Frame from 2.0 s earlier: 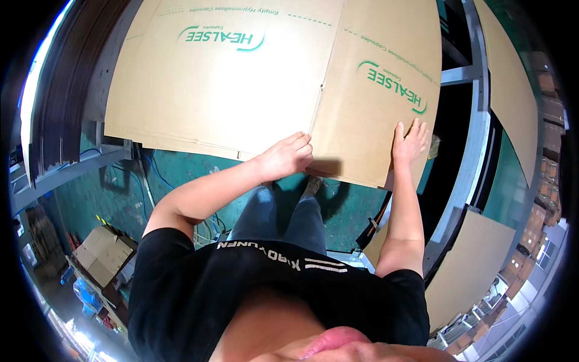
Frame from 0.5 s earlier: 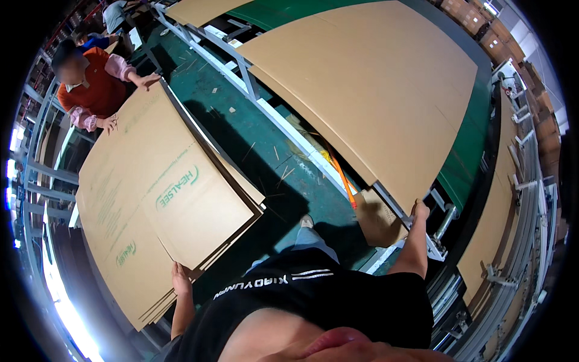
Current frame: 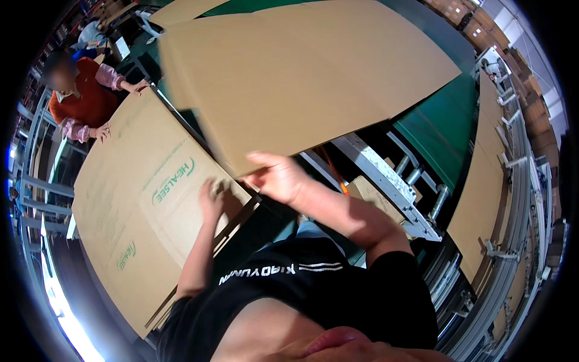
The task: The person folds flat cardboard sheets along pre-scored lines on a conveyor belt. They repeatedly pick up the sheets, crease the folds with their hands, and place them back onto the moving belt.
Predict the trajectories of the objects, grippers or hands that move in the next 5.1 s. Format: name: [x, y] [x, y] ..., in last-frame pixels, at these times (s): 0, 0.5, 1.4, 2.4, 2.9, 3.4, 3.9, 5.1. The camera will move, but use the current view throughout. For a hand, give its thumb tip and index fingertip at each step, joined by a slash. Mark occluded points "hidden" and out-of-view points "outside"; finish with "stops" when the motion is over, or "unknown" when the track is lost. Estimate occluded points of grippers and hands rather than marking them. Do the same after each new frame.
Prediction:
HEALSEE printed cardboard sheet: [299, 77] [315, 58] [135, 247] [160, 225] [125, 249] [119, 295] [128, 284] [142, 265]
left hand: [220, 197]/[213, 182] [302, 142]/[303, 140] [141, 286]/[139, 278] [197, 300]/[187, 286] [198, 298]/[187, 285] [194, 283]/[190, 278] stops
right hand: [261, 146]/[254, 144] [407, 87]/[412, 80] [322, 180]/[318, 157] [302, 183]/[306, 183] [274, 180]/[283, 163] [178, 272]/[164, 273] [188, 282]/[182, 277] [204, 243]/[201, 228]

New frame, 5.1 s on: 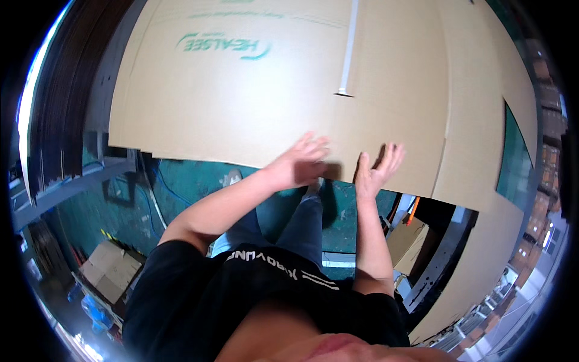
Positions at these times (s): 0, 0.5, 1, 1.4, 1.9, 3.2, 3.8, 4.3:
HEALSEE printed cardboard sheet: [303, 81] [360, 93] [312, 92] [307, 93] [323, 95] [301, 71] [311, 43] [306, 45]
left hand: [317, 178]/[319, 168] [309, 177]/[316, 163] [314, 175]/[318, 169] [317, 178]/[317, 164] [320, 176]/[308, 159] [319, 174]/[325, 147] [315, 176]/[321, 147] [320, 183]/[322, 153]
right hand: [378, 156]/[402, 147] [481, 198]/[486, 196] [363, 181]/[356, 163] [340, 175]/[331, 154] [325, 169]/[322, 161] [363, 140]/[383, 123] [316, 134]/[324, 132] [352, 140]/[359, 121]

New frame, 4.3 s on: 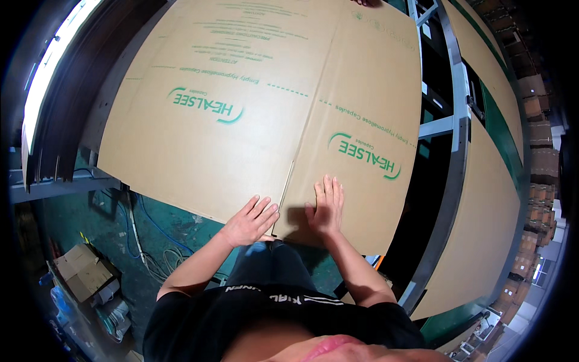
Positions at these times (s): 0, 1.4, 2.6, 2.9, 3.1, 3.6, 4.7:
HEALSEE printed cardboard sheet: [271, 113] [333, 105] [312, 111] [312, 111] [312, 111] [312, 111] hidden
HEALSEE printed cardboard sheet: [475, 222] [475, 222] hidden [519, 217] [496, 222] [437, 181] [306, 116]
left hand: [273, 238]/[277, 213] [265, 225]/[269, 206] [374, 183]/[378, 168] [456, 244]/[455, 243] [441, 251]/[441, 244] [428, 222]/[425, 207] [260, 241]/[272, 228]
right hand: [306, 203]/[315, 186] [448, 181]/[467, 177] unknown

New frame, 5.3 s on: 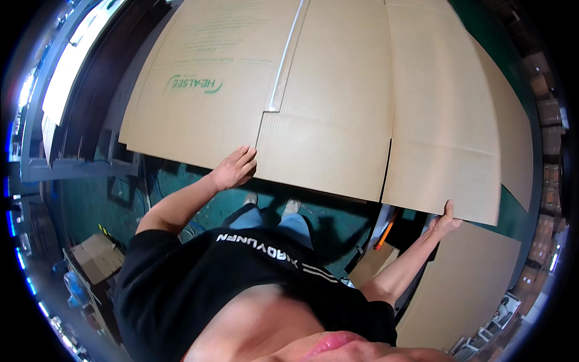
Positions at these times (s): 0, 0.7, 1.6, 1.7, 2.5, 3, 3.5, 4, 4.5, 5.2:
HEALSEE printed cardboard sheet: [303, 91] [251, 108] [260, 125] [260, 125] [257, 126] [262, 125] [260, 127] [257, 112] [263, 83] [262, 66]
HEALSEE printed cardboard sheet: hidden hidden hidden hidden hidden hidden [443, 207] [443, 207] [443, 207] [499, 182]
left hand: [249, 175]/[255, 160] [256, 180]/[258, 161] [217, 144]/[216, 125] [207, 131]/[204, 114] [124, 88]/[127, 98] [121, 93]/[118, 109] [141, 94]/[134, 102] [258, 181]/[264, 158] [257, 176]/[265, 157] [235, 170]/[241, 153]
right hand: [447, 201]/[457, 198] [278, 175]/[267, 160] [387, 136]/[394, 143] [390, 136]/[395, 144] [404, 125]/[400, 139] [410, 126]/[407, 138] [397, 120]/[397, 134] [389, 118]/[391, 129] [382, 139]/[389, 140] [427, 232]/[437, 220]

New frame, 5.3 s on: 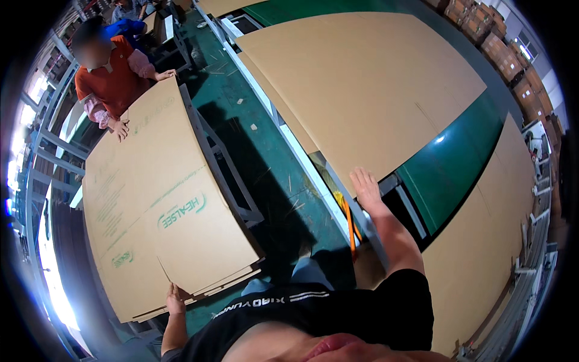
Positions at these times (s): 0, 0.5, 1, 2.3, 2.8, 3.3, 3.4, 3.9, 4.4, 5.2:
HEALSEE printed cardboard sheet: [366, 86] [379, 80] [354, 163] [137, 275] [141, 281] [167, 236] [158, 250] [122, 295] [132, 283] [145, 253]
left hand: [180, 298]/[173, 285] [185, 261]/[179, 256] [316, 206]/[341, 196] [112, 297]/[104, 286] [203, 305]/[197, 295] [191, 303]/[186, 294] [191, 302]/[187, 293] [193, 300]/[190, 295] [194, 302]/[185, 293] [196, 302]/[185, 286]
right hand: [359, 183]/[352, 171] [443, 144]/[425, 122] unknown

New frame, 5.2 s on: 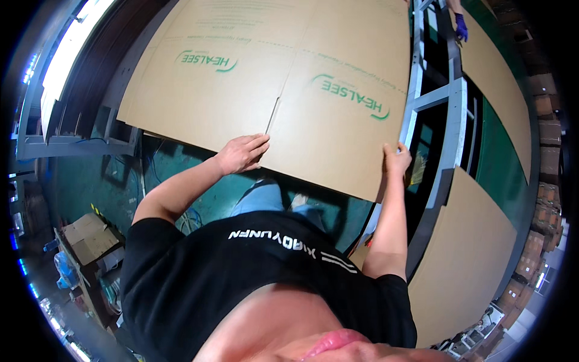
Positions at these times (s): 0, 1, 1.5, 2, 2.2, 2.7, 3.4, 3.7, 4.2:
HEALSEE printed cardboard sheet: [276, 81] [310, 54] [341, 76] [332, 97] [332, 97] [332, 97] [332, 97] [332, 97] hidden
HEALSEE printed cardboard sheet: [461, 253] [461, 253] [462, 251] [472, 236] [490, 250] [495, 262] [458, 234] [463, 255] [442, 311]
left hand: [257, 166]/[267, 145] [258, 170]/[267, 150] [237, 149]/[243, 136] [273, 151]/[269, 144] [360, 191]/[369, 178] [421, 243]/[419, 244] [421, 244]/[423, 234] [409, 294]/[411, 267] [183, 239]/[166, 189]
right hand: [387, 146]/[398, 143] [398, 133]/[395, 140] [393, 302]/[391, 305] [400, 300]/[410, 298] [458, 220]/[457, 213] unknown

